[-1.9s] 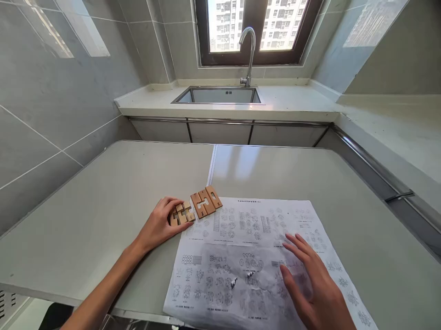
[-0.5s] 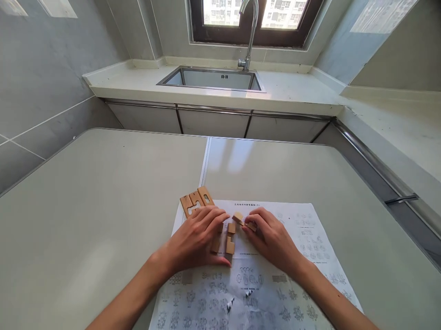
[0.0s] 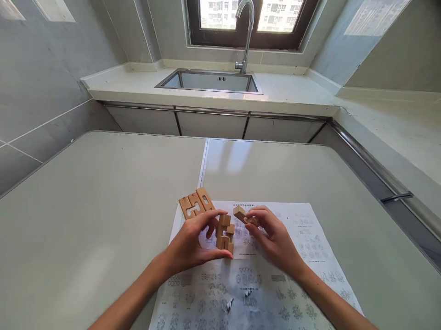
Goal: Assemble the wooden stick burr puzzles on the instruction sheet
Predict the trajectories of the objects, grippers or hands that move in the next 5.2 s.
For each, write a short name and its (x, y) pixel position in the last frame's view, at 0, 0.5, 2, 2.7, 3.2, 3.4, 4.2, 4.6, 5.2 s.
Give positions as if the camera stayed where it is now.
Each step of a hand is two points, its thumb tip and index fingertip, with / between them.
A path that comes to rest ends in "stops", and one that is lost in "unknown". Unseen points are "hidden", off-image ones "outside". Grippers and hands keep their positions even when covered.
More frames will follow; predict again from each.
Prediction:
notched wooden stick: (245, 217) (239, 234) (220, 213) (226, 219) (240, 249) (240, 254) (237, 246) (230, 230) (236, 242)
notched wooden stick: (222, 232) (225, 236) (219, 220) (226, 227) (236, 259) (235, 265) (240, 261) (236, 241) (236, 244)
notched wooden stick: (231, 239) (231, 239) (230, 237) (237, 234) (247, 266) (246, 273) (247, 256) (243, 236) (241, 248)
left hand: (233, 259)/(227, 213) (239, 257)/(233, 219) (230, 233)/(216, 205) (238, 246)/(226, 211) (243, 295)/(246, 240) (242, 303)/(249, 248) (247, 290)/(248, 239) (245, 266)/(239, 221) (242, 262)/(248, 226)
right hand: (249, 223)/(246, 220) (241, 237)/(243, 229) (237, 247)/(235, 238) (241, 251)/(248, 241) (253, 281)/(240, 237) (256, 291)/(241, 239) (256, 256)/(240, 232) (246, 238)/(243, 233) (246, 242)/(247, 254)

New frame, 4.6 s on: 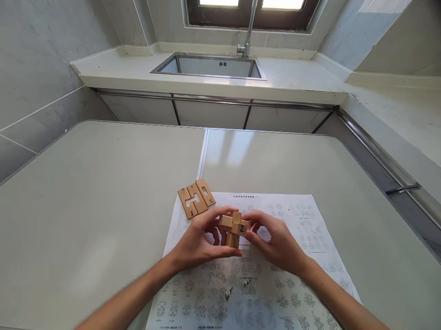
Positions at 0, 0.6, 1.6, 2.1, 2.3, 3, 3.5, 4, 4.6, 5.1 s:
notched wooden stick: (228, 222) (235, 233) (290, 187) (288, 191) stops
notched wooden stick: (234, 233) (235, 235) (290, 187) (288, 191) stops
notched wooden stick: (241, 227) (239, 239) (290, 187) (288, 191) stops
flat wooden slat with notched slot: (187, 203) (187, 203) hidden hidden hidden (204, 224) (204, 218) (206, 211) (204, 198) (229, 217)
flat wooden slat with notched slot: (196, 198) (196, 198) (196, 203) (197, 202) (198, 202) (214, 220) (220, 218) stops
flat wooden slat with oval slot: (205, 192) (205, 192) (205, 194) (206, 195) (207, 195) (227, 217) (227, 216) (233, 217) (243, 217) (251, 211)
left hand: (243, 257)/(238, 213) (240, 253)/(247, 217) (214, 210)/(200, 181) (213, 207)/(202, 181) (213, 208)/(203, 181) (225, 242)/(222, 199) (207, 210)/(191, 216) (210, 213)/(206, 209) (204, 200)/(198, 207) (224, 213)/(219, 226)
right hand: (244, 230)/(242, 225) (244, 233)/(246, 245) (292, 189)/(302, 196) (292, 192)/(297, 195) (293, 193)/(297, 195) (293, 194)/(296, 196) (258, 217)/(255, 209) (239, 234)/(232, 218) (240, 231)/(241, 216) (255, 229)/(251, 200)

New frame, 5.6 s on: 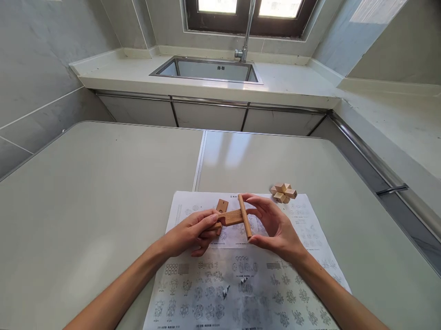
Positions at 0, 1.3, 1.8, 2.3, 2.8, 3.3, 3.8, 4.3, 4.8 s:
flat wooden slat with notched slot: (227, 219) (234, 227) (210, 193) (214, 197) (213, 198) (218, 199) (222, 201) (228, 207) (232, 218)
flat wooden slat with notched slot: (220, 209) (220, 209) (220, 209) (224, 227) (231, 229) (246, 208) (242, 222) (244, 223) (238, 240)
flat wooden slat with oval slot: (245, 217) (233, 229) (210, 193) (213, 198) (213, 196) (218, 200) (222, 205) (226, 210) (228, 219)
left hand: (221, 214)/(220, 229) (230, 222)/(230, 237) (211, 198)/(213, 209) (213, 199)/(214, 210) (212, 199)/(219, 205) (214, 205)/(222, 208) (219, 211)/(225, 212) (222, 220)/(224, 227) (223, 224)/(227, 230)
right hand: (249, 240)/(248, 202) (239, 257)/(239, 218) (234, 237)/(230, 215) (229, 246)/(216, 228) (231, 243)/(225, 214) (254, 219)/(245, 198) (245, 237)/(236, 201) (246, 236)/(239, 201) (238, 258)/(234, 210)

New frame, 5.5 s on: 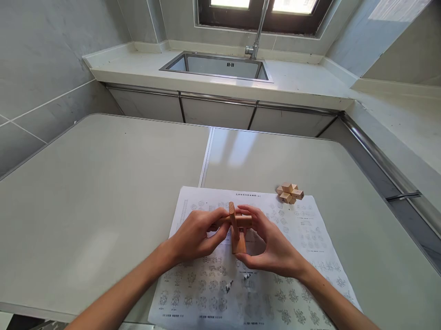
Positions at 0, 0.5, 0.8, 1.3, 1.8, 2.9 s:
flat wooden slat with notched slot: (239, 220) (242, 225) (242, 218) (244, 220) (239, 215) (273, 188)
flat wooden slat with notched slot: (239, 238) (241, 242) (249, 230) (249, 229) (239, 210) (270, 185)
flat wooden slat with oval slot: (233, 219) (239, 221) (248, 213) (244, 217) (238, 220) (275, 194)
left hand: (226, 226)/(230, 230) (229, 232)/(236, 228) (227, 222)/(234, 219) (233, 225)/(239, 220) (226, 207)/(224, 217) (224, 204)/(227, 210)
right hand: (239, 257)/(237, 210) (240, 259)/(240, 206) (252, 241)/(248, 201) (254, 240)/(243, 206) (256, 209)/(250, 219) (278, 193)/(277, 192)

